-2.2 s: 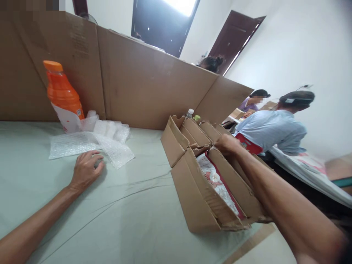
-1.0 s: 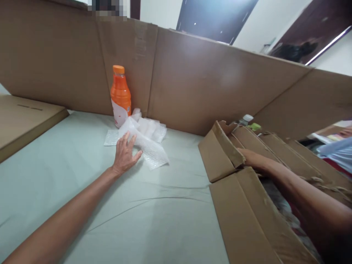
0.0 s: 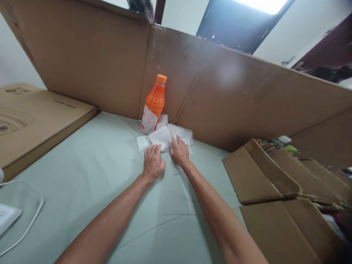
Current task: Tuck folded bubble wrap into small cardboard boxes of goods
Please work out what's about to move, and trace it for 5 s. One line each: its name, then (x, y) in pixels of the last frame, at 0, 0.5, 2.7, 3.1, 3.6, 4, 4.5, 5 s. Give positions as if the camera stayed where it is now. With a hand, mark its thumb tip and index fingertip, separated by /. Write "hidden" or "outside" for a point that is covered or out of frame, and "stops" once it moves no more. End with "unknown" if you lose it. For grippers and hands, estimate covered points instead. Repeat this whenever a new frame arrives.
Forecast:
small cardboard box with white and blue snack bags: (286, 235) (286, 235) (142, 193) (140, 199) (155, 207) (155, 194) stops
short bubble wrap sheet: (161, 138) (161, 138) (198, 132) (198, 231) (212, 239) (197, 233) outside outside
left hand: (161, 160)/(162, 146) (161, 161)/(161, 151) (115, 214)/(107, 193) (112, 218)/(105, 199) (121, 216)/(113, 199) (114, 251)/(105, 222) outside outside
right hand: (171, 150)/(170, 141) (224, 200)/(229, 184) (225, 145)/(222, 136) outside/(233, 256) (194, 254)/(193, 211) outside/(206, 253) outside outside

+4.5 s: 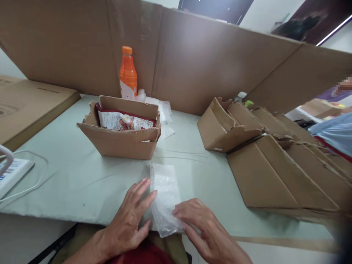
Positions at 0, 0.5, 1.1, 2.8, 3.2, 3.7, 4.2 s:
small cardboard box with white and blue snack bags: (124, 130) (124, 130) (124, 130) (129, 126) (128, 127) (127, 125) (131, 127)
short bubble wrap sheet: (165, 198) (161, 203) (161, 196) (143, 92) (120, 125) (120, 119) (120, 119)
left hand: (144, 215)/(158, 196) (148, 213)/(157, 204) (149, 200)/(153, 186) (103, 136)/(102, 115) (98, 140)/(107, 130) (94, 133)/(74, 107) (115, 135)/(107, 124)
right hand: (183, 221)/(173, 218) (174, 246)/(174, 203) (175, 209)/(175, 194) (161, 102)/(166, 98) (134, 125)/(135, 127) (144, 110)/(143, 110) (154, 141)/(155, 134)

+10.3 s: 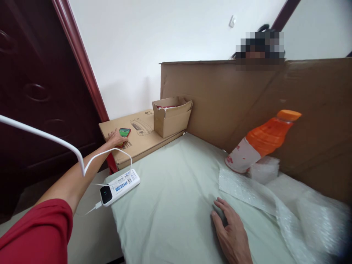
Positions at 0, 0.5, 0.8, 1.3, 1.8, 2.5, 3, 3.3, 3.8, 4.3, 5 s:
long bubble wrap strip: (276, 209) (276, 209) (276, 209) (276, 209) (276, 209) (276, 209) (276, 209) (276, 209) (276, 209) (276, 209) (271, 171)
left hand: (127, 140)/(119, 132) (128, 139)/(118, 130) (125, 135)/(120, 132) (124, 135)/(120, 132) (101, 149)/(100, 147) outside outside unknown
right hand: (213, 211)/(212, 203) (213, 211)/(212, 202) (213, 211)/(212, 203) (213, 211)/(212, 203) (212, 210)/(211, 201) (203, 248)/(201, 227) unknown

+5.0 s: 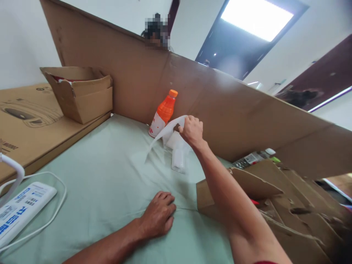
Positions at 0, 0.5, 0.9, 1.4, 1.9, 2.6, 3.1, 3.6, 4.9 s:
small cardboard box with red snack bags: (242, 197) (242, 197) (242, 197) (228, 200) (150, 185) (155, 185) (167, 181) (168, 184) (170, 163)
long bubble wrap strip: (171, 128) (177, 143) (177, 143) (177, 143) (177, 143) (177, 143) (189, 158) (210, 186) outside
small rolled bubble wrap piece: (179, 158) (179, 158) (179, 158) (179, 158) (179, 158) (209, 183) hidden hidden (208, 185)
left hand: (172, 220)/(175, 215) (168, 216)/(175, 210) (180, 179)/(183, 167) (190, 224)/(189, 190) (123, 207)/(106, 186) (124, 210)/(112, 193) (126, 210)/(118, 186) (123, 204)/(118, 183) outside
right hand: (181, 126)/(184, 121) (265, 187)/(257, 174) (350, 253)/(336, 237) (265, 230)/(245, 214) (189, 196)/(183, 187) (218, 183)/(209, 176) unknown

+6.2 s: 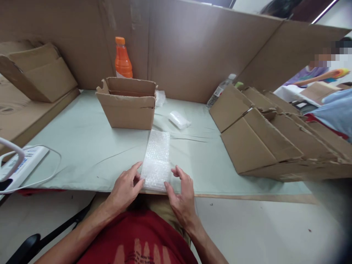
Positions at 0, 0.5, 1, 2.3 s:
long bubble wrap strip: (156, 161) (155, 161) (153, 155) (145, 177)
left hand: (141, 178)/(143, 164) (142, 183)/(147, 170) (144, 174)/(147, 163) (144, 179)/(136, 160)
right hand: (168, 183)/(173, 168) (163, 182)/(157, 181) (160, 178)/(154, 173) (156, 184)/(154, 178)

